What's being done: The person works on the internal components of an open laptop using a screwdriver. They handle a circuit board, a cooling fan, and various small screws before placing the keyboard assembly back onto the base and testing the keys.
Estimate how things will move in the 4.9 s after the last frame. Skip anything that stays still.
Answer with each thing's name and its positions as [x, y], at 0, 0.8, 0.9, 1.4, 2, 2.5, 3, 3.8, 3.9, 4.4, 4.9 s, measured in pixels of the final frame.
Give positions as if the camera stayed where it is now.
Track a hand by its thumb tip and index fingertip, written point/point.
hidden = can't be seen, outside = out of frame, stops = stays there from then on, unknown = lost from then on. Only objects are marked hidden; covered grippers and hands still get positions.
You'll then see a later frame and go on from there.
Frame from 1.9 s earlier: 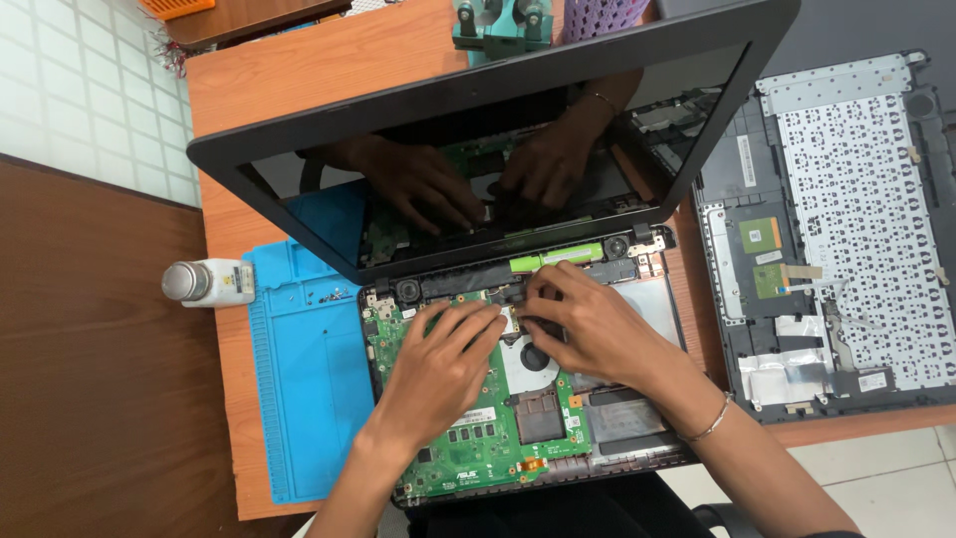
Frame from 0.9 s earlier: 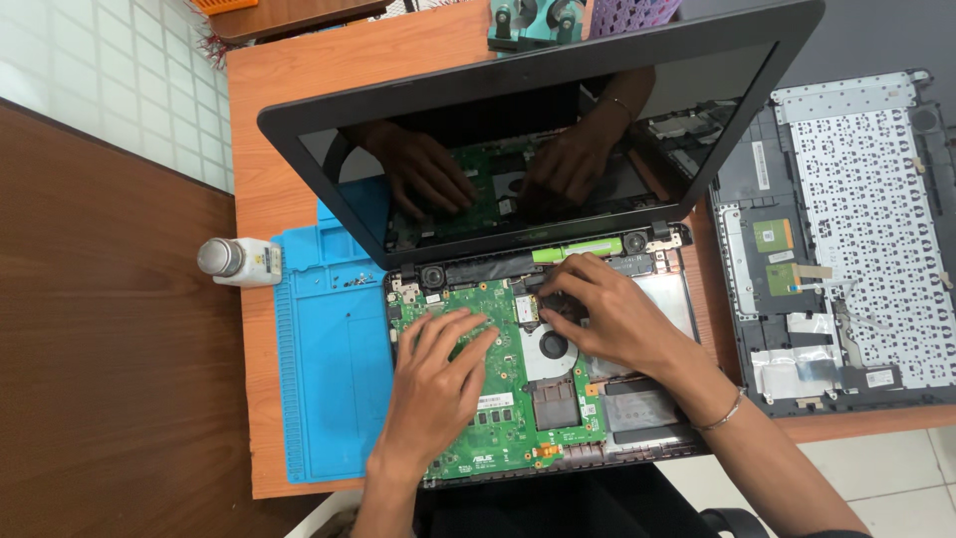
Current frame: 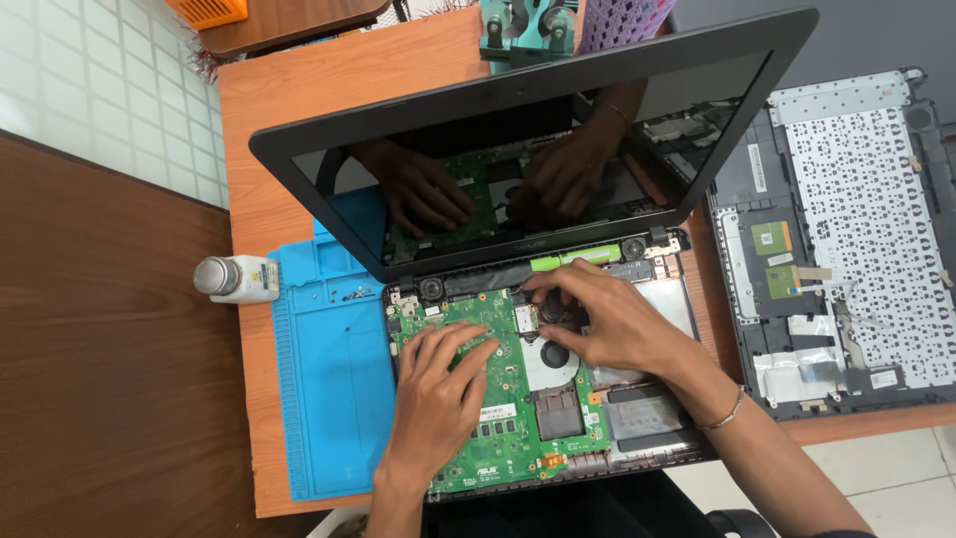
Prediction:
left hand: [479, 371]/[494, 344] [481, 367]/[494, 344] [481, 367]/[494, 344] [481, 366]/[492, 343] [482, 368]/[496, 342] [484, 367]/[496, 342] [482, 370]/[495, 345] [442, 386]/[453, 365] [434, 388]/[445, 367] [392, 382]/[398, 364] [382, 364]/[380, 340]
right hand: [543, 337]/[530, 289] [538, 338]/[524, 290] [539, 335]/[522, 288] [541, 333]/[529, 297] [543, 333]/[531, 296] [542, 330]/[526, 294] [554, 318]/[527, 295] [546, 342]/[528, 307] [543, 341]/[525, 308] [500, 359]/[491, 327] [502, 343]/[502, 325]

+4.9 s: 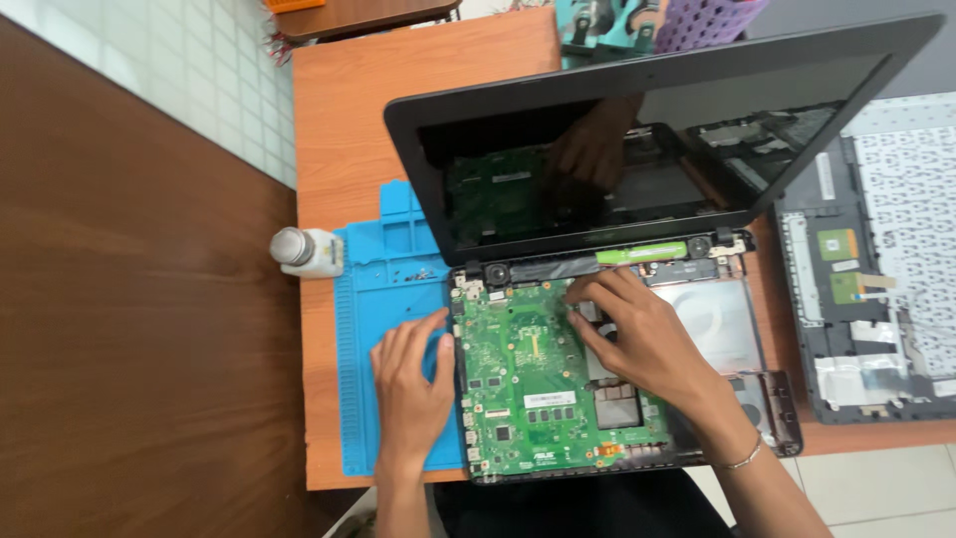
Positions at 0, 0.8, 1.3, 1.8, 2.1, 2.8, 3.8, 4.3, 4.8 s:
black ASUS laptop lid with screen: [624, 149] [607, 157] [615, 157] [630, 213] [633, 292] [626, 339] [626, 309] stops
left hand: [448, 337]/[446, 315] [422, 202]/[391, 156] [406, 208]/[399, 176] [381, 261]/[399, 265] [398, 331]/[420, 327] [438, 372]/[423, 333] [582, 141]/[585, 112] [594, 128]/[580, 103] [593, 122]/[575, 106]
right hand: [573, 323]/[574, 305] [806, 158]/[834, 100] [841, 146]/[829, 125] [926, 175]/[854, 183] [868, 247]/[831, 253] [801, 306]/[805, 272] [608, 223]/[589, 193] [592, 220]/[583, 186] [589, 220]/[583, 185]

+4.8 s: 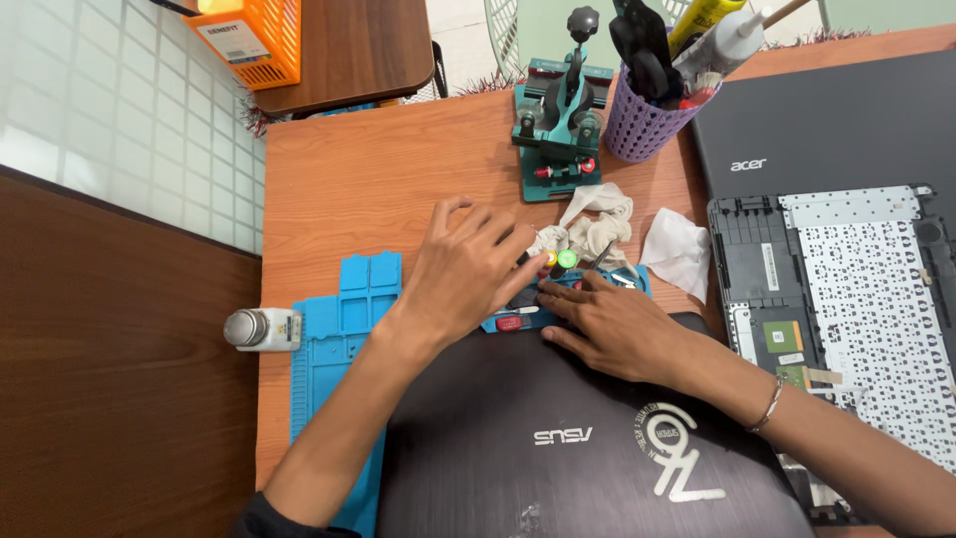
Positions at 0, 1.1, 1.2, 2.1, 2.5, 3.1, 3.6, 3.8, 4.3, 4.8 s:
lime green screwdriver: hidden [363, 344] [355, 348] [360, 341] [362, 341] [350, 342] [345, 341] [342, 340] [339, 340] [330, 353]
left hand: [543, 258]/[526, 239] [321, 348]/[302, 352] [310, 354]/[294, 353] [314, 341]/[304, 338] [317, 340]/[309, 338] [291, 344]/[286, 340] [285, 346]/[282, 337] [283, 344]/[278, 340] [274, 345]/[271, 341] [261, 366]/[255, 360]
right hand: [548, 337]/[545, 295] [472, 367]/[475, 339] [456, 365]/[457, 338] [416, 348]/[407, 337] [412, 347]/[405, 339] [400, 355]/[392, 348] [396, 354]/[391, 344] [399, 347]/[393, 338] [387, 354]/[383, 344] [380, 370]/[380, 360]

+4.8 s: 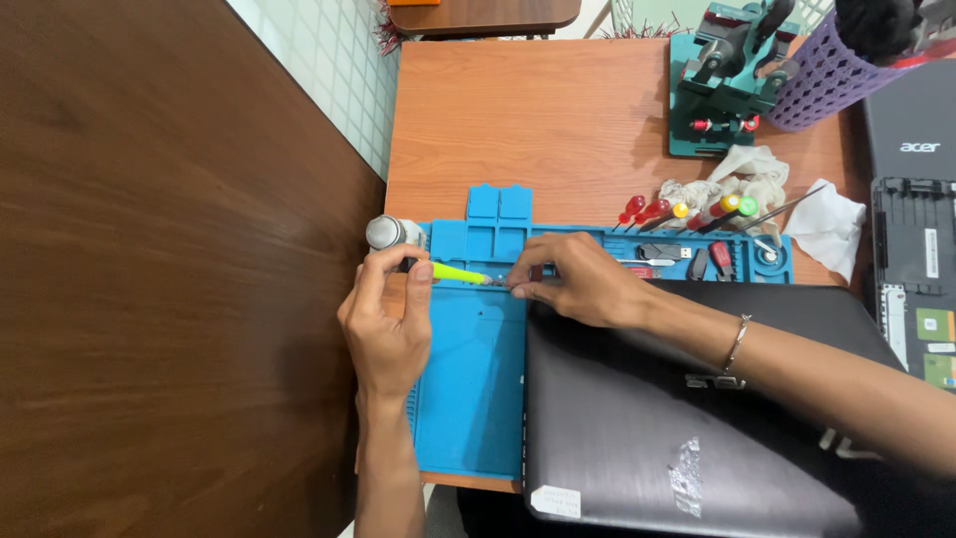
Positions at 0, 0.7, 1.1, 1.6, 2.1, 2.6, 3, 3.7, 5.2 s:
black ASUS laptop lid with screen: [720, 402] [720, 402] [720, 402] [720, 402] [693, 411] [731, 411] [753, 360] [734, 222] [733, 227]
lime green screwdriver: [453, 272] [472, 363] [477, 421] outside outside [690, 504] [732, 330] [693, 34] [646, 361]
tiny screw: [506, 284] [533, 347] [557, 402] [674, 525] [754, 501] [816, 447] [896, 274] outside hidden
left hand: [426, 261]/[418, 255] [478, 374]/[461, 352] [471, 431]/[452, 417] outside/[524, 528] outside [670, 528]/[635, 507] [715, 342]/[671, 346] [697, 19]/[662, 38] [652, 361]/[633, 355]
right hand: [514, 294]/[512, 286] [539, 350]/[532, 336] [571, 415]/[551, 362] outside [707, 512]/[720, 478] [696, 514]/[714, 486] [697, 517]/[709, 471] [694, 502]/[708, 449] [692, 397]/[680, 375]

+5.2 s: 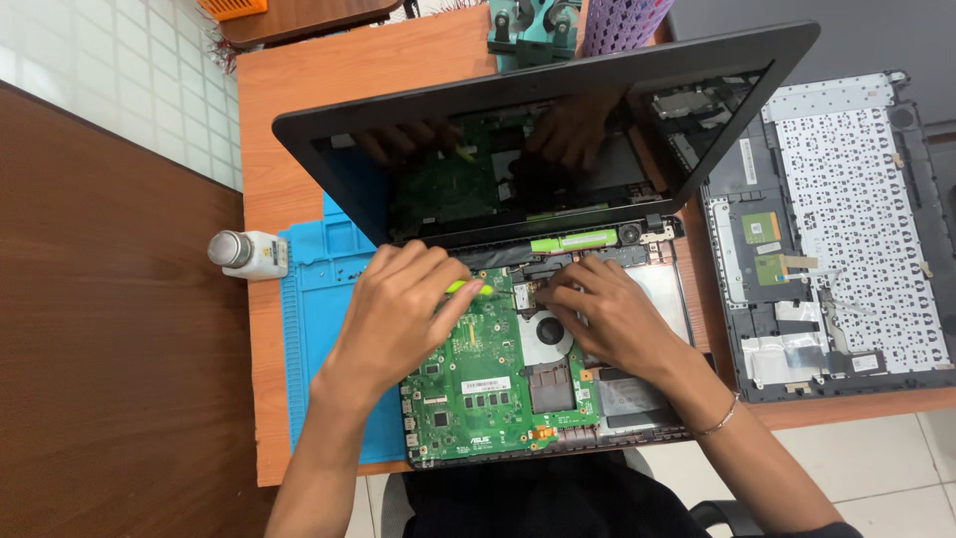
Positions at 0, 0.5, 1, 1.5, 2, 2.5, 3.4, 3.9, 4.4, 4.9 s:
lime green screwdriver: [472, 288] [496, 294] [503, 296] [506, 299] [510, 303] [395, 334] [313, 346] [290, 336] [306, 299] [313, 292]
left hand: [477, 287]/[460, 285] [508, 295]/[491, 291] [510, 297]/[494, 293] [506, 310]/[519, 291] [511, 316]/[496, 300] [398, 346]/[387, 329] [313, 355]/[306, 345] [293, 341]/[283, 333] [311, 302]/[302, 297] [317, 294]/[311, 290]
right hand: [557, 315]/[542, 299] [568, 315]/[538, 298] [587, 312]/[537, 298] [588, 316]/[536, 296] [586, 315]/[537, 298] [540, 318]/[522, 295] [380, 355]/[375, 316] [382, 343]/[380, 304] [386, 309]/[385, 274] [388, 308]/[379, 275]

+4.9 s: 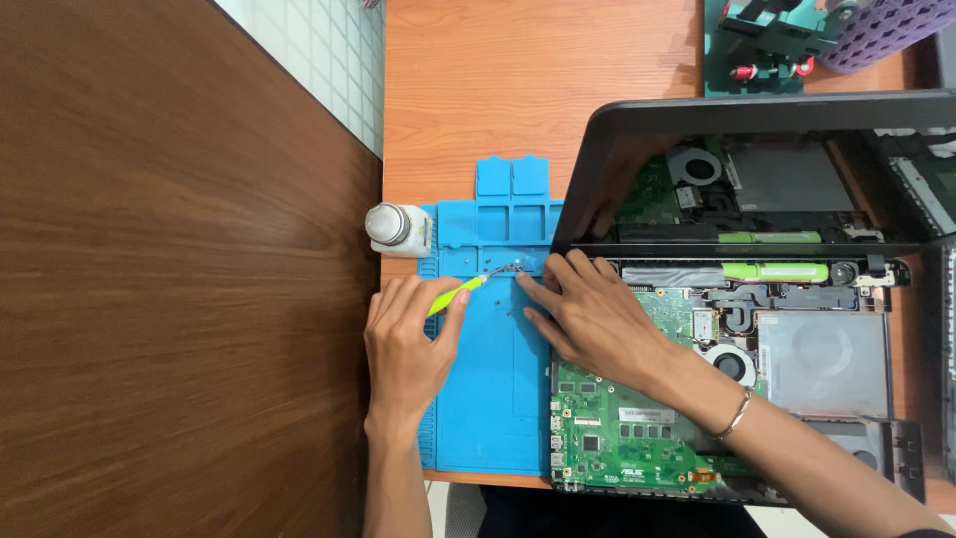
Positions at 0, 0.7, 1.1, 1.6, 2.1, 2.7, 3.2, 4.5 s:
lime green screwdriver: [462, 290] [458, 324] [457, 328] [457, 337] [465, 349] [584, 355] [686, 358] [716, 351]
tiny screw: [509, 266] [518, 298] [518, 302] [520, 306] [523, 318] [631, 342] [718, 355] [708, 353]
left hand: [465, 293]/[459, 287] [453, 324]/[444, 324] [453, 329]/[444, 329] [452, 336]/[443, 336] [468, 353]/[456, 346] [594, 361]/[582, 353] [700, 365]/[682, 357] [714, 361]/[703, 348]
right hand: [532, 318]/[523, 277] [531, 309]/[518, 288] [527, 314]/[523, 300] [528, 319]/[523, 306] [533, 331]/[528, 318] [713, 347]/[705, 325] [757, 374]/[726, 337] [765, 385]/[711, 334]

